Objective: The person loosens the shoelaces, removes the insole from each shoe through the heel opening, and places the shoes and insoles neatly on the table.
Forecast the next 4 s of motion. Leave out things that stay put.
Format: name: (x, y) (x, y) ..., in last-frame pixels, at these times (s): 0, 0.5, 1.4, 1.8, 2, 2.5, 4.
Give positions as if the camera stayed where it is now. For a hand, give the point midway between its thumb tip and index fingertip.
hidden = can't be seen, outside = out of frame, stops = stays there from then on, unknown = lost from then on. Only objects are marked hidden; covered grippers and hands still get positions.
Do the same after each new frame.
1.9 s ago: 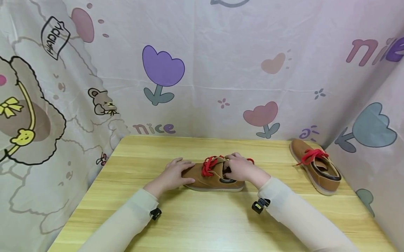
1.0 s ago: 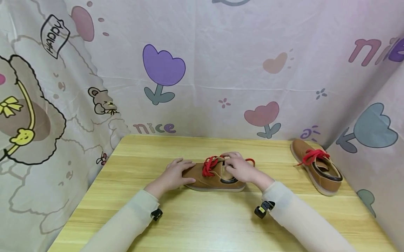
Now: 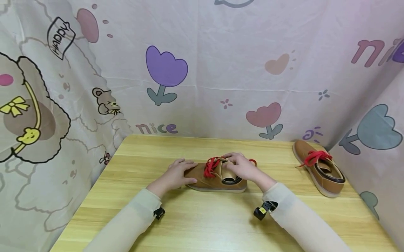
tan insole: (229, 169) (231, 165) (231, 168) (233, 169) (234, 169) (243, 168) (266, 161)
right hand: (226, 168) (233, 160) (232, 164) (235, 163) (237, 164) (247, 162) (267, 159)

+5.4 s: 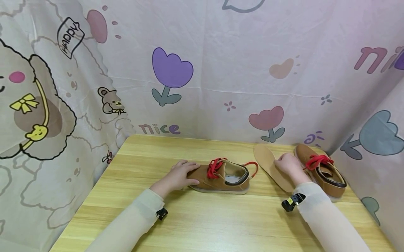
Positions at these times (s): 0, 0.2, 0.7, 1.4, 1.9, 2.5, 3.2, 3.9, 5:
right hand: (277, 165) (276, 168) (275, 170) (275, 169) (279, 169) (273, 167) (260, 166) (243, 170) (241, 176)

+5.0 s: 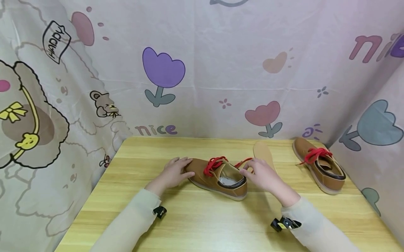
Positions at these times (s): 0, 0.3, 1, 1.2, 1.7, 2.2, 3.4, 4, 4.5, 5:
left hand: (189, 168) (186, 170) (192, 163) (193, 161) (195, 164) (203, 170) (196, 165) (196, 166) (198, 162) (212, 165)
right hand: (238, 174) (233, 169) (233, 178) (231, 180) (229, 171) (225, 172) (216, 177) (217, 176) (226, 173) (234, 174)

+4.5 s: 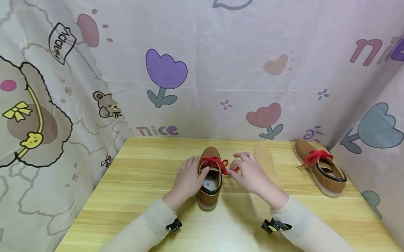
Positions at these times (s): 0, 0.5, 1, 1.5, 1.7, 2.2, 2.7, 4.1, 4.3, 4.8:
brown shoe with red laces: (210, 177) (211, 177) (210, 177) (206, 175) (202, 175) (189, 174) (175, 173) (145, 170) (140, 169) (134, 168)
left hand: (199, 163) (213, 165) (219, 169) (213, 168) (209, 167) (194, 166) (179, 163) (146, 161) (142, 160) (134, 158)
right hand: (226, 174) (235, 174) (242, 177) (248, 177) (251, 176) (260, 174) (268, 171) (288, 166) (291, 164) (297, 162)

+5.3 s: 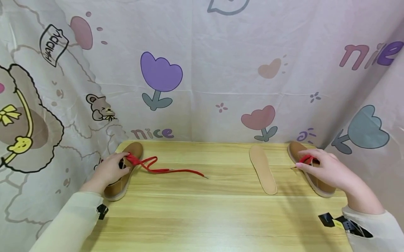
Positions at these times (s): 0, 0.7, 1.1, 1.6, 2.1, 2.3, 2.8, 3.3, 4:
brown shoe with red laces: (123, 171) (117, 170) stops
left hand: (123, 161) (118, 161) (117, 162) (117, 162) (118, 162) (119, 161) (127, 161) (141, 161) (162, 167)
right hand: (295, 162) (303, 157) (310, 152) (314, 148) (317, 145) (317, 146) (316, 148) (313, 152) (313, 155)

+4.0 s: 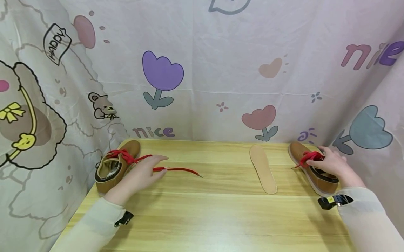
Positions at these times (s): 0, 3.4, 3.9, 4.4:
brown shoe with red laces: (315, 168) hidden (307, 172) hidden
left hand: (162, 166) (202, 177) (201, 175) (203, 173)

